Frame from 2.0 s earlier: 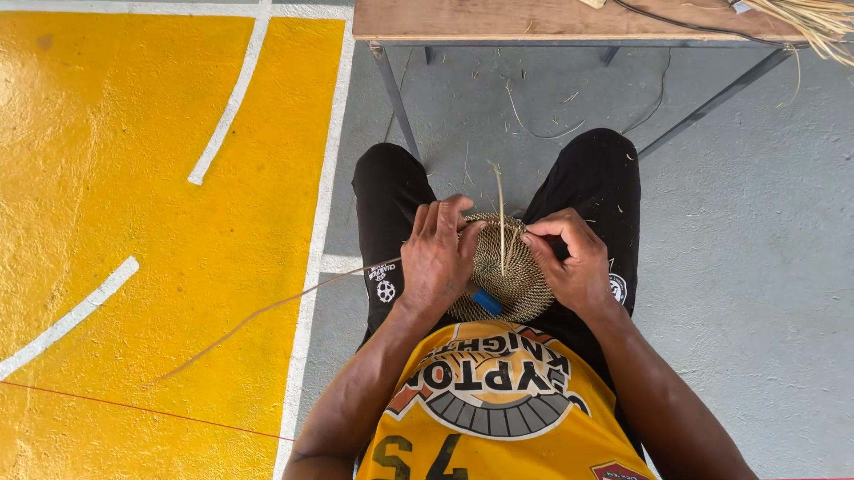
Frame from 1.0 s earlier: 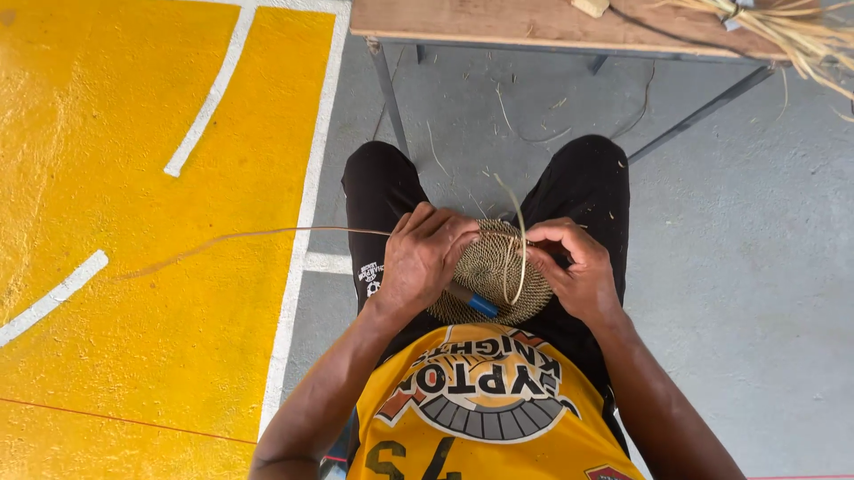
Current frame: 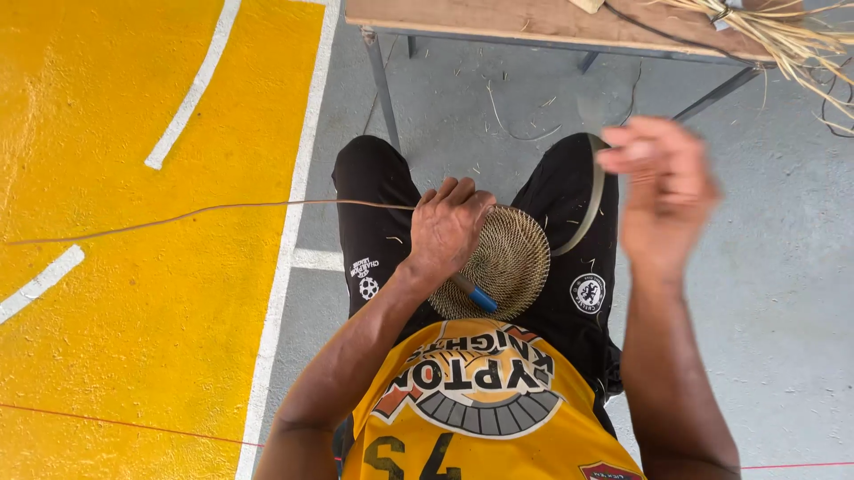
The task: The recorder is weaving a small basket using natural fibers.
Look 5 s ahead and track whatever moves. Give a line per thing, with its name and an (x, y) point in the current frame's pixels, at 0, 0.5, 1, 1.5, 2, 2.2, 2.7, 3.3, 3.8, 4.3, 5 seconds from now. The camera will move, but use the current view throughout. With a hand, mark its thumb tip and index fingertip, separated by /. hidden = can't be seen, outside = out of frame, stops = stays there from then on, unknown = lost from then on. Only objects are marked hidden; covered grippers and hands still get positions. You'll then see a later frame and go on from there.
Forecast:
pale fiber weaving strip: (594, 200) (554, 165) (596, 228) (580, 221) (580, 213) (583, 202) (564, 186) (568, 178) (551, 171) (508, 161) (511, 197)
long brown reed: (227, 205) (236, 197) (255, 208) (251, 213) (246, 213) (247, 213) (247, 210) (247, 206) (242, 198) (243, 187) (243, 200)
left hand: (487, 206)/(483, 207) (488, 207)/(486, 205) (490, 210)/(491, 210) (488, 209)/(487, 203) (489, 210)/(486, 205) (488, 211)/(486, 205) (489, 208)/(485, 203) (488, 209)/(494, 205) (495, 204)/(490, 206) (489, 209)/(514, 198) (481, 222)/(511, 207)
right hand: (640, 141)/(639, 127) (530, 206)/(527, 200) (590, 165)/(593, 160) (537, 192)/(536, 189) (530, 194)/(532, 193) (531, 194)/(530, 193) (521, 200)/(516, 207) (523, 221)/(524, 212) (518, 212)/(524, 210) (516, 182)/(516, 172) (522, 215)/(520, 216)

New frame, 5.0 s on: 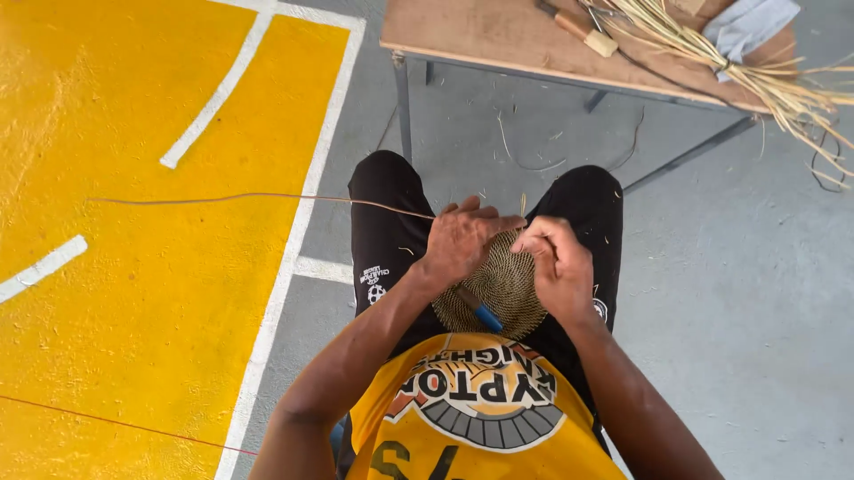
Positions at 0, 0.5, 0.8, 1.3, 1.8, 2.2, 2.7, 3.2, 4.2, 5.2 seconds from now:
blue-handled knife: (482, 312) (482, 312) (482, 312) (482, 312) (482, 312) (482, 312) (482, 312) (482, 312) (482, 312) (492, 272)
pale fiber weaving strip: (523, 211) (595, 238) (545, 224) (556, 212) (554, 210) (558, 214) (558, 191) (564, 197) (544, 136) (544, 136)
long brown reed: (260, 195) (270, 207) (255, 201) (246, 198) (249, 197) (249, 193) (245, 189) (247, 194) (228, 212) (258, 287)
left hand: (490, 234)/(519, 221) (501, 225)/(513, 195) (501, 220)/(505, 200) (497, 224)/(507, 205) (500, 225)/(506, 212) (500, 225)/(503, 216) (503, 226)/(502, 220) (508, 227)/(502, 219) (476, 218)/(472, 216) (479, 220)/(470, 214)
right hand: (533, 228)/(531, 229) (619, 188)/(626, 186) (541, 204)/(541, 194) (548, 195)/(546, 195) (527, 213)/(529, 206) (526, 219)/(528, 201) (524, 218)/(521, 222) (523, 222)/(523, 226) (717, 175)/(706, 176) (489, 259)/(490, 238)

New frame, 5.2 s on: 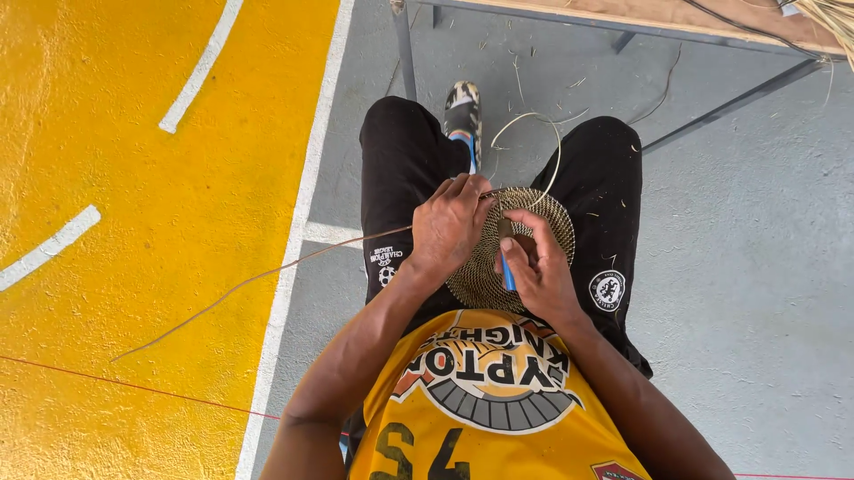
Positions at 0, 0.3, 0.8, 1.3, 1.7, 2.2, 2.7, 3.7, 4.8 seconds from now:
blue-handled knife: (506, 256) (505, 256) (507, 260) (507, 268) (504, 271) (500, 272) (501, 278) (502, 255) (498, 264)
long brown reed: (260, 276) (264, 282) (244, 291) (257, 305) (258, 291) (266, 309) (261, 313) (208, 249) (216, 247)
left hand: (492, 199)/(482, 192) (490, 198)/(482, 192) (494, 203)/(482, 197) (487, 208)/(472, 200) (485, 211)/(472, 203) (478, 211)/(466, 203) (473, 211)/(467, 199) (471, 221)/(461, 193) (470, 213)/(467, 196)
right hand: (502, 243)/(504, 217) (507, 239)/(502, 217) (513, 233)/(501, 216) (496, 244)/(494, 209) (492, 245)/(494, 214) (485, 247)/(486, 215) (486, 246)/(484, 210) (495, 228)/(493, 199) (488, 234)/(484, 204)

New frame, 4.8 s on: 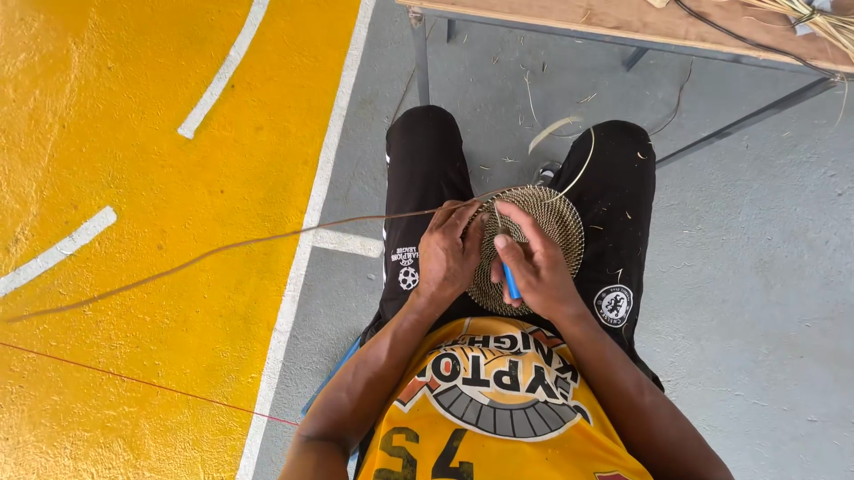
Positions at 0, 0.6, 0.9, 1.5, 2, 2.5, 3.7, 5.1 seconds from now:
round woven basket: (522, 249) (523, 250) (524, 250) (527, 250) (527, 248) (506, 252) (519, 272) (518, 269)
blue-handled knife: (508, 268) (506, 267) (503, 276) (503, 276) (503, 278) (520, 267) (511, 299) (511, 299)
pale fiber weaving strip: (590, 132) (590, 132) (590, 132) (590, 132) (590, 132) (590, 132) (677, 221) (674, 209)
long brown reed: (233, 245) (238, 254) (239, 251) (234, 252) (231, 242) (287, 152) (257, 179) (247, 215)
left hand: (481, 218)/(479, 201) (481, 219)/(480, 202) (480, 221)/(481, 202) (482, 223)/(486, 199) (483, 224)/(487, 199) (476, 206)/(480, 190) (523, 217)/(511, 211) (508, 211)/(509, 206)
right hand: (499, 238)/(495, 209) (499, 236)/(493, 210) (489, 248)/(490, 215) (490, 247)/(490, 216) (488, 252)/(488, 218) (495, 270)/(501, 227) (548, 228)/(558, 216) (847, 162)/outside

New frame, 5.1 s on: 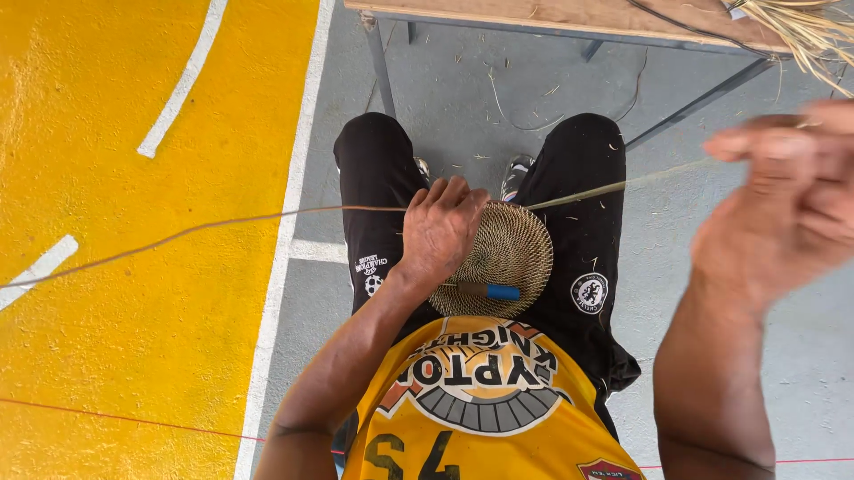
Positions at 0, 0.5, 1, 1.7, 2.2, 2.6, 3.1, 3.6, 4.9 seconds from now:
pale fiber weaving strip: (621, 184) (567, 200) (582, 199) (577, 192) (553, 184) (556, 171) (563, 158) (520, 167) (582, 238)
long brown reed: (213, 225) (222, 235) (219, 231) (218, 229) (217, 220) (235, 192) (218, 173) (222, 178) (240, 207)
left hand: (479, 205)/(479, 200) (479, 204)/(477, 199) (479, 209)/(478, 202) (480, 210)/(477, 200) (484, 208)/(486, 198) (502, 203)/(500, 192) (504, 210)/(504, 205) (495, 210)/(513, 203) (491, 211)/(503, 184)
right hand: (779, 133)/(795, 124) (526, 188)/(524, 181) (529, 188)/(517, 187) (520, 193)/(512, 194) (511, 193)/(503, 199) (517, 226)/(523, 217) (530, 201)/(538, 198) (520, 216)/(525, 208) (611, 187)/(622, 173)

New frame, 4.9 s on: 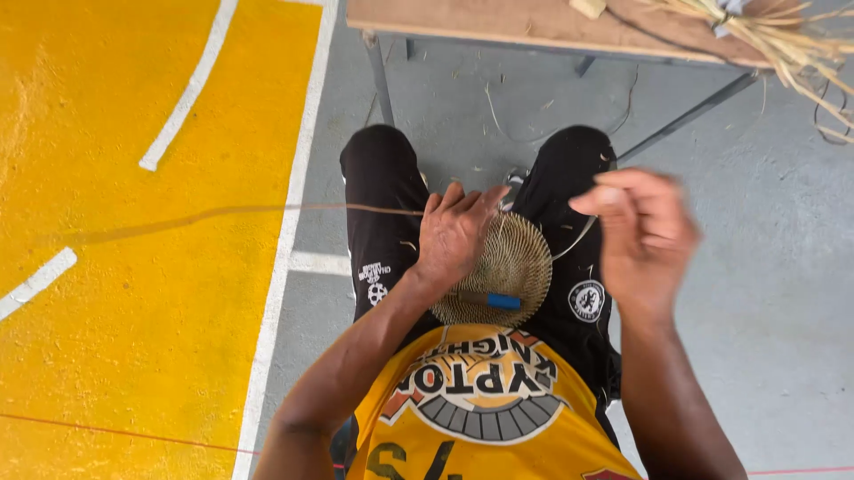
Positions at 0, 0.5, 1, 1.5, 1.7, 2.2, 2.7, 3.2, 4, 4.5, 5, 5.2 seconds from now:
pale fiber weaving strip: (580, 237) (550, 214) (542, 215) (537, 174) (538, 163) (504, 169) (507, 205) (529, 229) (533, 214) (531, 206) (519, 169) (515, 160)
long brown reed: (240, 209) (229, 214) (220, 214) (239, 202) (245, 187) (245, 200) (245, 198) (244, 201) (224, 219) (230, 221) (262, 217) (256, 195)
left hand: (489, 212)/(501, 185) (486, 210)/(493, 185) (487, 209)/(490, 189) (491, 208)/(493, 200) (492, 210)/(493, 207) (493, 211)/(507, 201) (489, 210)/(503, 197) (489, 210)/(501, 199) (480, 211)/(488, 184) (479, 210)/(485, 195) (480, 209)/(487, 203) (485, 211)/(490, 205)
right hand: (608, 186)/(619, 172) (527, 189)/(529, 183) (513, 200)/(512, 195) (509, 221)/(516, 207) (513, 208)/(514, 204) (518, 201)/(523, 190) (526, 211)/(527, 203) (587, 240)/(591, 241) (509, 189)/(512, 183) (502, 197)/(500, 196) (503, 210)/(507, 205) (507, 192)/(509, 186)

